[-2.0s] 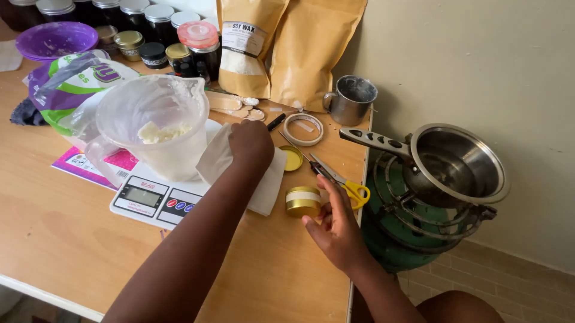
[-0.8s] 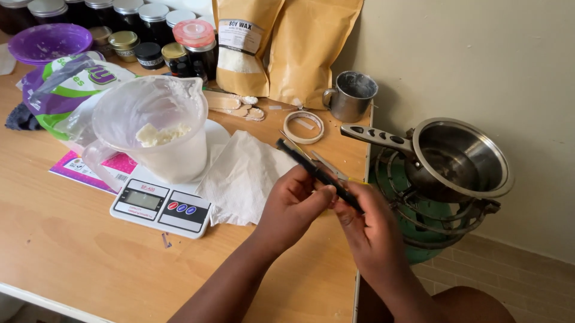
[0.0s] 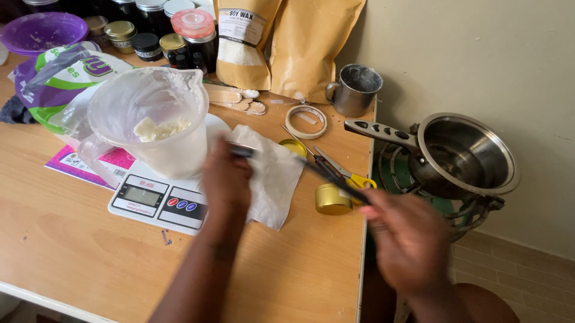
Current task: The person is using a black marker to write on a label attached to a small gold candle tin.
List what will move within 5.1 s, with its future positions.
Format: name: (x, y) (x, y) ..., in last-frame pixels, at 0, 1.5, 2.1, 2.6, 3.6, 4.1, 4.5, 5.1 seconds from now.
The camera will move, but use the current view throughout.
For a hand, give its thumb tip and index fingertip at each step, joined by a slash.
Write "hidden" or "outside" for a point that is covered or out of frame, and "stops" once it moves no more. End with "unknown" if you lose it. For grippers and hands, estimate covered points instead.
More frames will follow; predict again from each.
black marker: (346, 187) (351, 172) (357, 170) (364, 169) (402, 214) (374, 205) (335, 189) (401, 207)
black marker cap with silver clip: (239, 150) (80, 164) (120, 157) (305, 162) (326, 173) (331, 183) (301, 165) (446, 209)
small gold candle tin with white label: (333, 199) (317, 216) (322, 214) (330, 208) stops
clear plastic measuring jug with wax: (153, 121) (121, 142) (167, 119) stops
left hand: (227, 145)/(225, 156) outside/(60, 162) (34, 173)/(115, 146) (280, 141)/(304, 159) (306, 147)/(329, 166) (315, 151)/(330, 181) (285, 129)/(297, 170) (313, 245)/(333, 184)
right hand: (368, 213)/(361, 193) (343, 199)/(332, 194) (347, 197)/(337, 193) (357, 197)/(345, 189) (409, 202)/(371, 192) (393, 204)/(374, 188) (372, 198)/(360, 166) (365, 209)/(361, 201)

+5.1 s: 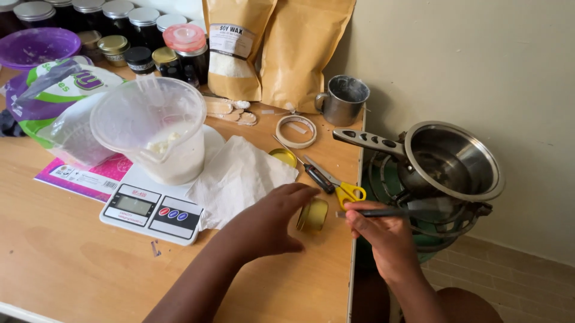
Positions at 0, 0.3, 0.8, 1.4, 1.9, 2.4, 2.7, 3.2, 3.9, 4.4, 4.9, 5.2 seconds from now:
black marker: (386, 213) (376, 238) (353, 232) (348, 231) (433, 228) (389, 196) (377, 192) (383, 214) (377, 226) stops
black marker cap with silver clip: (429, 214) (400, 279) (358, 266) (352, 262) (455, 264) (427, 197) (409, 184) (423, 220) (417, 240) stops
small gold candle tin with white label: (313, 215) (320, 210) (323, 202) (317, 210) (317, 205) (319, 202) (312, 198) stops
left hand: (300, 252)/(319, 191) (325, 230)/(318, 185) (321, 216)/(322, 178) (312, 230)/(333, 186) (312, 222)/(330, 183) (325, 226)/(329, 190) (327, 213)/(330, 202) (317, 215)/(332, 188) (322, 211)/(329, 190) (326, 213)/(330, 190) stops
right hand: (351, 215)/(347, 207) (350, 209)/(339, 200) (317, 223)/(335, 190) (329, 213)/(334, 193) (407, 184)/(399, 163) (353, 181)/(341, 191) (348, 184)/(338, 201) (337, 199)/(336, 205) (332, 205)/(333, 211) stops

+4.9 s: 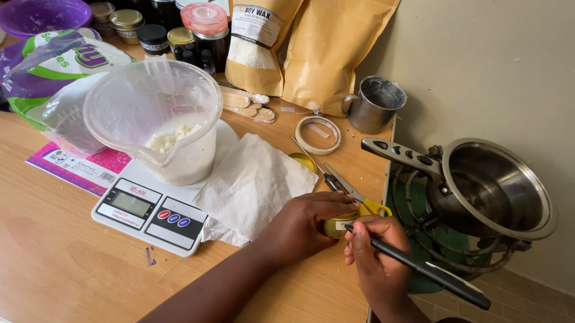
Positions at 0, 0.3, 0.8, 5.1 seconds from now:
black marker: (412, 264) (411, 263) (410, 261) (361, 230)
small gold candle tin with white label: (340, 224) (340, 224) (340, 224) (357, 269)
left hand: (350, 235)/(356, 210) (351, 236)/(358, 209) (349, 235)/(357, 210) (358, 293)/(381, 259)
right hand: (357, 228)/(357, 236) (357, 228)/(356, 234) (356, 228)/(357, 236) (400, 290)/(410, 241)

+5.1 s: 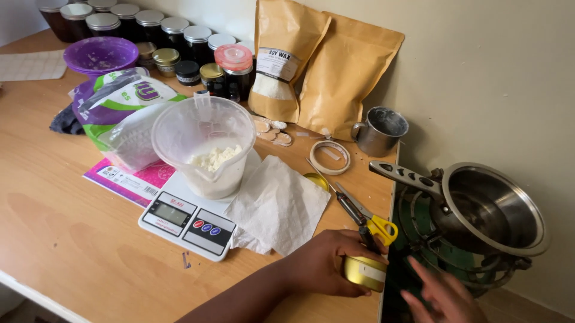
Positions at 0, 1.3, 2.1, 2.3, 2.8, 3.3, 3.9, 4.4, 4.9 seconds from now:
black marker: (368, 240) (413, 266) (397, 224) (392, 224) (398, 234) (409, 254) stops
black marker cap with silver clip: hidden (460, 289) (438, 231) (432, 231) (441, 248) (452, 273) stops
small gold candle tin with white label: (365, 273) (349, 238) (337, 221) (334, 219) (339, 220) (345, 230) stops
left hand: (367, 293)/(386, 264) (347, 247)/(359, 243) (341, 231)/(352, 216) (344, 226)/(351, 214) (348, 226)/(351, 212) (357, 241)/(361, 222) (357, 237)/(358, 230) (355, 239)/(360, 222) (356, 238)/(363, 225)
right hand: (404, 299)/(412, 254) (370, 232)/(368, 244) (353, 202)/(357, 220) (352, 202)/(356, 219) (355, 210)/(356, 210) (364, 226)/(362, 235) stops

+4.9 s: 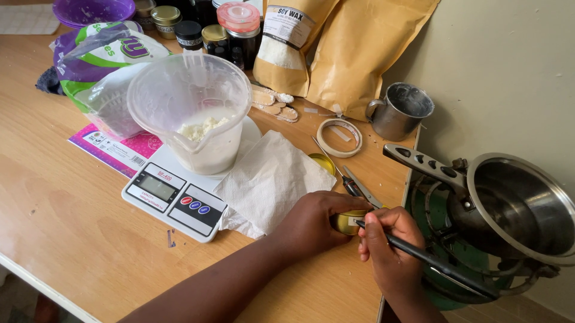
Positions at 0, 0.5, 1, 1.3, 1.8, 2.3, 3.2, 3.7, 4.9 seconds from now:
black marker cap with silver clip: (471, 284) (472, 280) (472, 278) (474, 277) (471, 282) (477, 274) (476, 272) (470, 284) (468, 283)

